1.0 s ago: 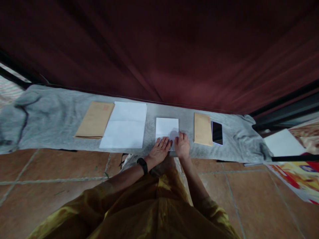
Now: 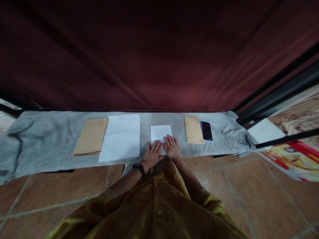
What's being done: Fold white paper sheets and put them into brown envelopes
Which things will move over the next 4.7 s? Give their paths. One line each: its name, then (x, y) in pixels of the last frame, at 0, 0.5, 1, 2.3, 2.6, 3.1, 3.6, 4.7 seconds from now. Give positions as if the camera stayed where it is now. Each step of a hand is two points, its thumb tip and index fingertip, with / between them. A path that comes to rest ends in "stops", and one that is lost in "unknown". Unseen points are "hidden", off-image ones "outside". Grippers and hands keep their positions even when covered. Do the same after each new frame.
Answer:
left hand: (162, 155)/(163, 145) (159, 155)/(162, 146) (156, 154)/(160, 147) (158, 138)/(157, 130) (160, 137)/(159, 130) (163, 136)/(163, 128) (160, 146)/(160, 137) (156, 157)/(161, 147)
right hand: (165, 145)/(165, 138) (167, 147)/(168, 139) (159, 142)/(158, 136) (163, 138)/(165, 131) (165, 139)/(168, 132) (165, 140)/(168, 132) (165, 140)/(168, 132) (163, 147)/(162, 141)

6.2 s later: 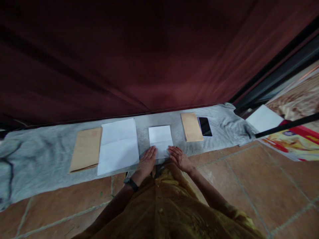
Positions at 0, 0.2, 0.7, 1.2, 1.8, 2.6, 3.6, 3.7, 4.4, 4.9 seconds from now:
left hand: (153, 159)/(157, 150) (152, 159)/(157, 150) (151, 160)/(157, 150) (152, 160)/(157, 150) (152, 160)/(157, 150) (152, 159)/(157, 151) (152, 150)/(152, 151) (152, 150)/(152, 152) (151, 146)/(151, 149) (151, 146)/(152, 147)
right hand: (171, 158)/(167, 151) (169, 153)/(165, 147) (162, 148)/(158, 142) (153, 145)/(150, 140) (158, 138)/(157, 131) (172, 157)/(169, 149) (173, 146)/(172, 148) (172, 145)/(171, 147) (172, 143)/(172, 148) (171, 140)/(172, 144)

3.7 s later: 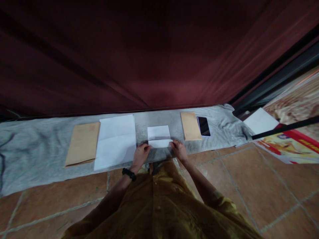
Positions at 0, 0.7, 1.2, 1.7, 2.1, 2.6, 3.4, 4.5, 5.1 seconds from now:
left hand: (150, 147)/(150, 149) (149, 143)/(149, 146) (150, 143)/(150, 144) (150, 140)/(151, 141) (150, 139)/(150, 140) (150, 137)/(150, 138) (150, 137)/(149, 136) (149, 138)/(148, 134) (157, 146)/(158, 139)
right hand: (171, 143)/(170, 145) (171, 141)/(171, 146) (170, 139)/(170, 142) (170, 137)/(170, 139) (169, 135)/(170, 138) (170, 135)/(169, 137) (169, 134)/(170, 135) stops

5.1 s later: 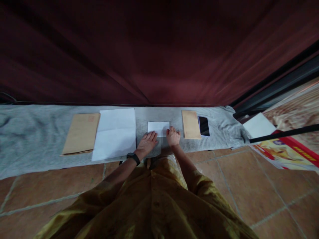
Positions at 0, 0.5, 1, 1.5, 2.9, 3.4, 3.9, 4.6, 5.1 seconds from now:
folded white paper sheet: (159, 129) (158, 129) (159, 129) (159, 129) (160, 129) (160, 129) (159, 129) (159, 128) (159, 121)
left hand: (156, 142)/(157, 135) (155, 144)/(157, 136) (155, 144)/(157, 137) (154, 144)/(155, 137) (156, 133)/(155, 125) (154, 133)/(151, 125) stops
right hand: (168, 130)/(170, 130) (159, 133)/(159, 128) (157, 136)/(157, 130) (166, 136)/(167, 128) (158, 133)/(159, 127) (163, 134)/(168, 127) (169, 132)/(169, 128) (168, 132)/(169, 126) (158, 135)/(155, 128)

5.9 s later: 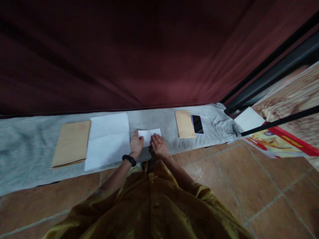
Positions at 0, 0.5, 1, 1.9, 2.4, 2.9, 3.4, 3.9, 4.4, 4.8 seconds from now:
left hand: (141, 137)/(139, 130) (153, 148)/(153, 139) (149, 144)/(147, 135) (148, 143)/(146, 135) (148, 143)/(144, 134) (155, 140)/(154, 132) (154, 138)/(152, 131) (152, 135)/(151, 131) (149, 135)/(148, 136) (152, 139)/(151, 139)
right hand: (153, 143)/(152, 137) (153, 139)/(152, 134) (153, 139)/(155, 132) (157, 140)/(158, 132) (161, 141)/(161, 134) (162, 142)/(161, 135) (165, 149)/(162, 143) (166, 149)/(162, 144) (168, 145)/(165, 140) (163, 140)/(161, 138)

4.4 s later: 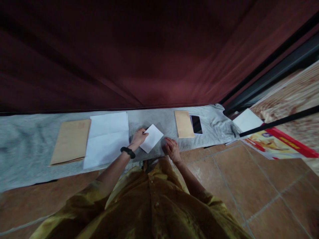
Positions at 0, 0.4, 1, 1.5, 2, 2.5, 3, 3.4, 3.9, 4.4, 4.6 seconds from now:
folded white paper sheet: (151, 138) (153, 140) (155, 145) (156, 144) (154, 141) (156, 136) (157, 136) stops
left hand: (148, 135)/(147, 136) (151, 138)/(150, 139) (148, 136)/(146, 138) (148, 139)/(146, 142) (145, 139)/(144, 140) (144, 135)/(144, 135) (149, 140)/(147, 141) (150, 142)/(149, 139) (150, 143)/(148, 139) (148, 145)/(148, 140) (154, 146)/(155, 140)
right hand: (167, 144)/(164, 140) (162, 139)/(160, 137) (161, 143)/(159, 144) (165, 139)/(162, 139) (166, 149)/(161, 139) (164, 141)/(161, 140) (166, 138)/(165, 135) (168, 137)/(169, 131) (154, 144)/(153, 137) (155, 144)/(155, 136) (155, 144)/(155, 136)

